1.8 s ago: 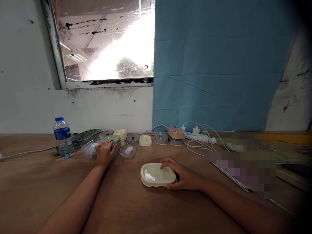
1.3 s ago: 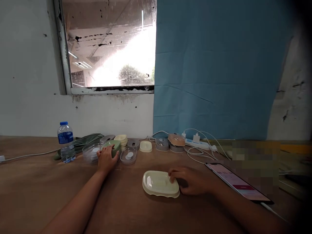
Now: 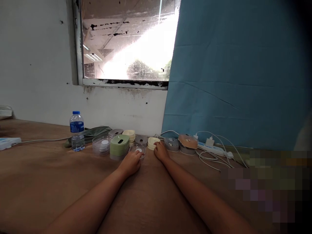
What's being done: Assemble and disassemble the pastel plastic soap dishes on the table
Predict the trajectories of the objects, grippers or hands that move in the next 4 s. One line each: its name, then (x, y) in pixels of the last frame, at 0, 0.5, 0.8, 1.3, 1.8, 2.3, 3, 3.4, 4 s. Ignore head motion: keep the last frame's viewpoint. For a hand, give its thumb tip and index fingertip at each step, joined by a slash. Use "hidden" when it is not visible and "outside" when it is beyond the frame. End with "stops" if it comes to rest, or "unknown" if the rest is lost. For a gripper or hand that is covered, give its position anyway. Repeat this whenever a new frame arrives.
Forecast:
grey slotted soap dish tray: (172, 144) (171, 143) (172, 146) (175, 181) (178, 179) (182, 182) (188, 185) stops
clear soap dish lid: (171, 141) (171, 140) (172, 143) (173, 173) (174, 171) (188, 148) (181, 171) (136, 142) (138, 150)
cream soap dish base: hidden hidden hidden (177, 193) (181, 192) (186, 195) (192, 198) stops
left hand: (138, 161)/(145, 156) (136, 159)/(144, 155) (137, 159)/(145, 156) (148, 174)/(150, 157) (163, 186)/(163, 162) (165, 180)/(161, 153) (165, 183)/(176, 186) (140, 151)/(143, 149) (138, 157)/(139, 156)
right hand: (153, 146)/(154, 143) (165, 149)/(165, 141) (168, 154)/(167, 146) (193, 195)/(179, 183) (186, 190)/(179, 165) (202, 159)/(197, 151) (199, 157)/(188, 160) (194, 171)/(185, 170) (189, 194)/(179, 172)

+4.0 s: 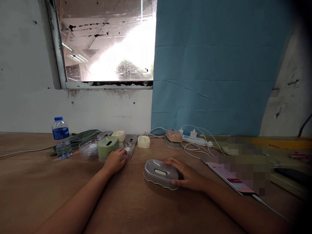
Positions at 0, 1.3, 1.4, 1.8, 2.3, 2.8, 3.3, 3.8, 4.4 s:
grey slotted soap dish tray: (161, 174) (162, 173) (162, 173) (162, 169) (163, 172) (151, 152) (139, 130) (137, 136) (135, 136)
cream soap dish base: (160, 185) (161, 185) (161, 184) (161, 181) (163, 184) (165, 180) (171, 176) stops
left hand: (126, 156)/(127, 156) (128, 156)/(131, 154) (128, 157)/(131, 154) (126, 157)/(130, 154) (150, 190)/(158, 178) (145, 165)/(146, 160) (139, 135)/(139, 133) (136, 140)/(135, 139) (134, 141)/(135, 138)
right hand: (172, 184)/(163, 166) (175, 193)/(163, 162) (175, 192)/(163, 161) (172, 186)/(166, 157) (175, 177)/(166, 154) (171, 162)/(168, 155) (172, 162)/(170, 159) stops

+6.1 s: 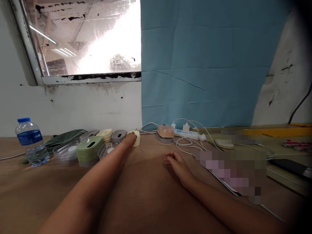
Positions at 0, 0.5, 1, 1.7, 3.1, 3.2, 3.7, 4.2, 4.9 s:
pink slotted soap dish tray: (166, 131) (166, 131) (163, 131) (142, 168) (153, 172) (153, 172) (153, 172) (153, 172) (157, 172)
clear soap dish lid: (166, 129) (166, 129) (163, 128) (143, 160) (131, 125) (122, 126) (118, 135) (112, 147) (112, 150)
cream soap dish base: hidden hidden hidden (141, 181) (153, 186) (153, 186) (153, 186) (153, 186) (159, 185)
left hand: (138, 141)/(138, 137) (142, 197)/(148, 191) (134, 185)/(139, 180) (128, 179)/(124, 160) (126, 135)/(130, 136) (123, 129)/(126, 130) (120, 132)/(122, 133) (109, 151)/(113, 153) (147, 195)/(155, 171)
right hand: (167, 157)/(167, 155) (154, 152)/(153, 143) (159, 131)/(164, 125) (147, 178)/(145, 164) (173, 144)/(167, 146) (171, 147)/(166, 150) (168, 150)/(166, 155) (166, 151)/(165, 158) (158, 161)/(159, 157)

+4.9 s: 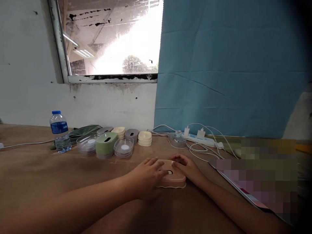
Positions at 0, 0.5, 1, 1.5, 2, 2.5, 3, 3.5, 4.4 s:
pink slotted soap dish tray: (171, 174) (169, 168) (159, 153) (157, 152) (154, 159) (150, 129) (136, 129) stops
cream soap dish base: (173, 186) (171, 177) (160, 166) (159, 166) (167, 175) (159, 171) stops
left hand: (162, 193)/(170, 172) (167, 177)/(161, 177) (152, 150)/(150, 162) (151, 148)/(154, 157) (147, 148)/(152, 152) (152, 137)/(149, 133) (137, 135)/(136, 132) stops
right hand: (173, 163)/(173, 160) (175, 159)/(169, 156) (170, 163)/(169, 154) (172, 160)/(173, 158) (173, 161)/(175, 158) (171, 163)/(171, 159) stops

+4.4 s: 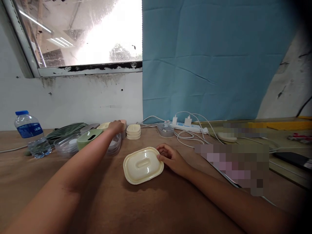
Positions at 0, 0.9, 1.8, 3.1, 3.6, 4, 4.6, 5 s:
cream soap dish base: (143, 166) (147, 163) (135, 123) (129, 130) (131, 127) stops
grey slotted soap dish tray: (166, 131) (166, 131) (166, 131) (166, 131) (162, 130) (155, 147) (147, 162) (148, 164)
clear soap dish lid: (166, 127) (166, 127) (166, 127) (166, 127) (162, 127) (155, 144) (146, 155) (149, 149)
cream soap dish base: hidden hidden hidden hidden hidden (153, 156) (148, 175) (149, 176)
left hand: (122, 131)/(123, 128) (128, 126)/(130, 122) (109, 174)/(114, 173) (108, 173)/(111, 174) (109, 173)/(112, 173) (115, 173)/(121, 168) (133, 173)/(127, 149) (134, 176)/(129, 153)
right hand: (156, 155)/(156, 152) (159, 151)/(158, 148) (134, 123)/(136, 122) (131, 134)/(128, 129) (159, 137)/(163, 128) (155, 154)/(158, 146) (150, 170)/(151, 156) (154, 155)/(156, 147)

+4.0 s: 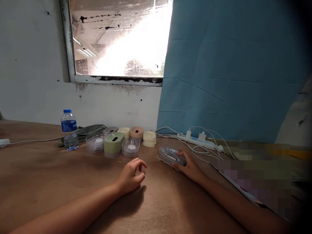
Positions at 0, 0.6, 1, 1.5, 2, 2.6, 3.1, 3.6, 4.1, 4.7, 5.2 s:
grey slotted soap dish tray: (171, 157) (167, 169) (168, 171) (174, 175) (174, 175) (174, 175) (174, 175) (174, 175) (172, 170) (170, 168) (160, 155)
clear soap dish lid: (172, 153) (167, 163) (171, 157) (188, 146) (175, 165) (135, 138) (132, 144) stops
cream soap dish base: (169, 165) (168, 181) (169, 182) (174, 187) (174, 187) (174, 187) (174, 187) (171, 187) (171, 184) (173, 180) (176, 169)
left hand: (142, 173)/(147, 170) (157, 177)/(150, 154) (159, 179)/(153, 158) (160, 172)/(160, 157) (157, 173)/(162, 173) (130, 147)/(135, 145) (132, 154)/(133, 148) (132, 155)/(134, 147) (159, 192)/(168, 175) (160, 184)/(163, 171) (154, 164)/(155, 157)
right hand: (174, 163)/(176, 155) (174, 176)/(173, 164) (178, 163)/(177, 156) (192, 152)/(198, 147) (183, 157)/(182, 150) (187, 156)/(187, 155) (183, 158)/(184, 158) (186, 192)/(172, 165) (177, 185)/(173, 159) (179, 178)/(176, 154) (185, 167)/(178, 154)

